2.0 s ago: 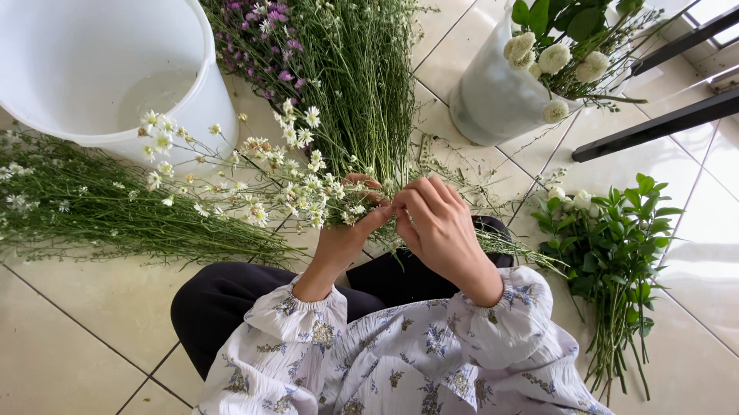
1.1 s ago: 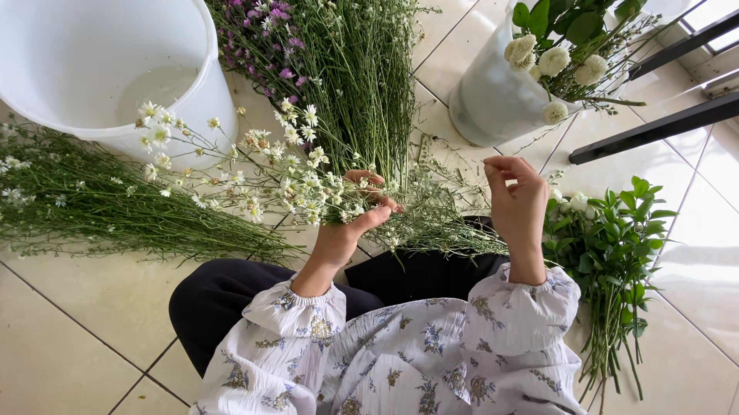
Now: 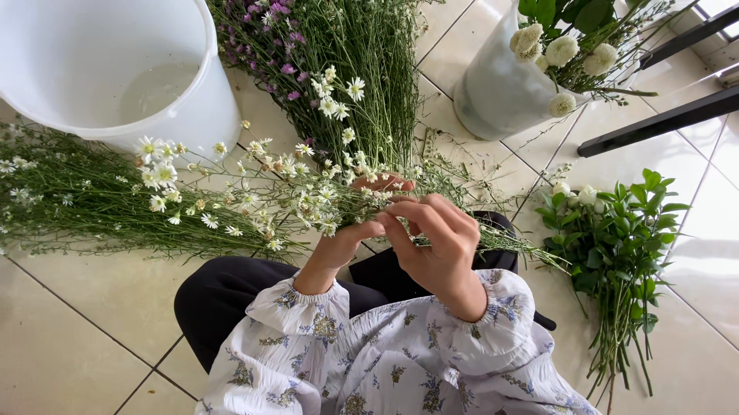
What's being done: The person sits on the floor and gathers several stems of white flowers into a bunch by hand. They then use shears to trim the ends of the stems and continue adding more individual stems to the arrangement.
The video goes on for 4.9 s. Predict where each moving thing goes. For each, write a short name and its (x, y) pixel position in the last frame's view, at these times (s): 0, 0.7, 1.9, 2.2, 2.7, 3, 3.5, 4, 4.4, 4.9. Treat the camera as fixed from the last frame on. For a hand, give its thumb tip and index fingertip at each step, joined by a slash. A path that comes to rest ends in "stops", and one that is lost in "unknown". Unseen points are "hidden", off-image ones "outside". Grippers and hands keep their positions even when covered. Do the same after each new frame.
left hand: (396, 226)/(395, 178) (393, 219)/(382, 180) (384, 207)/(391, 197) (385, 204)/(390, 197) (384, 203)/(384, 198) (386, 199)/(384, 198) (383, 196)/(381, 200) (388, 200)/(386, 202) (384, 216)/(389, 196) (379, 219)/(377, 197)
right hand: (383, 212)/(385, 211) (390, 186)/(403, 165) (398, 195)/(398, 183) (394, 194)/(391, 189) (389, 196)/(393, 186) (392, 194)/(393, 192) (395, 199)/(391, 197) (433, 177)/(430, 176) (476, 169)/(479, 183) (372, 258)/(392, 171)

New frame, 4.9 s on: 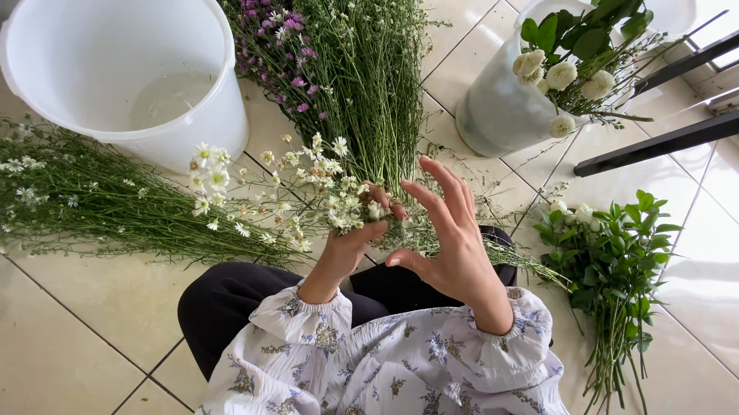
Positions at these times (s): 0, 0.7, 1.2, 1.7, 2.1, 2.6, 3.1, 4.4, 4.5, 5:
left hand: (386, 228)/(384, 207) (385, 242)/(380, 233) (383, 212)/(382, 193) (379, 197)/(382, 196) (377, 196)/(380, 199) (376, 205)/(386, 205) (392, 219)/(394, 222) (353, 222)/(354, 208) (360, 211)/(358, 197) (369, 203)/(364, 188)
right hand: (381, 265)/(402, 181) (351, 177)/(354, 148) (398, 182)/(402, 170) (404, 203)/(408, 199) (392, 206)/(386, 190) (393, 193)/(392, 195) (477, 154)/(475, 152) (398, 189)/(389, 190) (393, 193)/(386, 193) (392, 187)/(388, 189)

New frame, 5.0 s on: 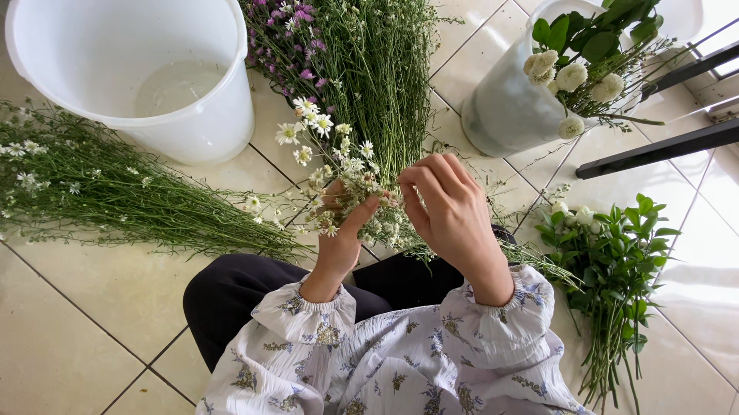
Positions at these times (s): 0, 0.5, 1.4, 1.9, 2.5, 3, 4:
bunch of small white daisies: (364, 193) (375, 202) (373, 198) (373, 191) (369, 192) (361, 203) (361, 207)
left hand: (377, 199)/(371, 184) (357, 225)/(366, 209) (381, 207)/(378, 189) (367, 200)/(364, 191) (370, 191)/(377, 189) (391, 207)/(377, 188) (396, 207)/(379, 192)
right hand: (404, 183)/(400, 184) (407, 181)/(402, 185) (463, 150)/(456, 148) (451, 170)/(465, 173) (414, 183)/(417, 181) (419, 191)/(415, 191) (481, 152)/(476, 150)

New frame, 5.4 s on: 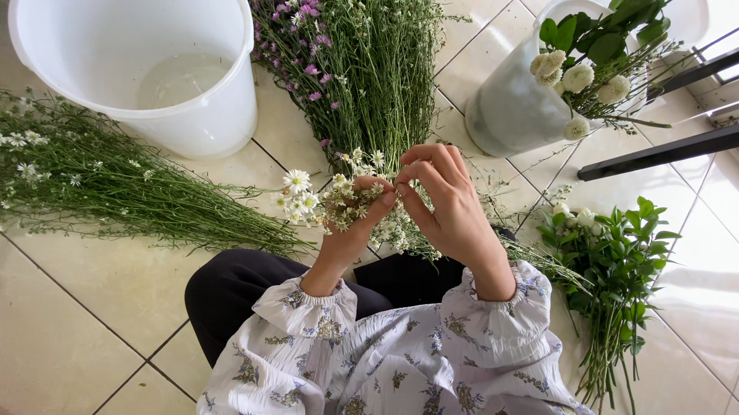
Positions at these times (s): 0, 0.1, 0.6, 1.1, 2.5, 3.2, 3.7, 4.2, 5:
bunch of small white daisies: (364, 203) (363, 203) (363, 203) (360, 204) (392, 215) (399, 215) stops
left hand: (393, 192)/(393, 188) (394, 194)/(394, 189) (394, 191)/(393, 193) (384, 197)/(388, 199) (389, 195)/(384, 164) (389, 200)/(383, 187) (380, 189)/(380, 186) (378, 186)/(378, 187) (383, 187)/(384, 188)
right hand: (399, 184)/(398, 183) (399, 185)/(399, 183) (400, 189)/(403, 187) (463, 148)/(457, 150) (357, 195)/(347, 179) (391, 191)/(386, 182) (394, 198)/(393, 182) (391, 192)/(387, 188) (396, 189)/(394, 189)

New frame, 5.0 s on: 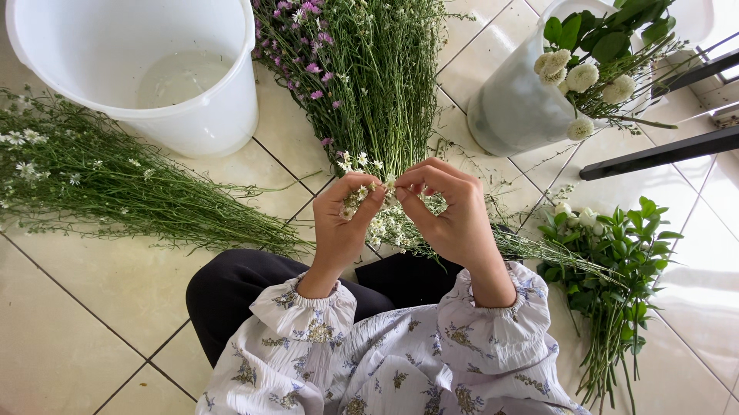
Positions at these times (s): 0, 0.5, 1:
right hand: (396, 189)/(394, 189) (399, 183)/(393, 185) (502, 141)/(495, 146)

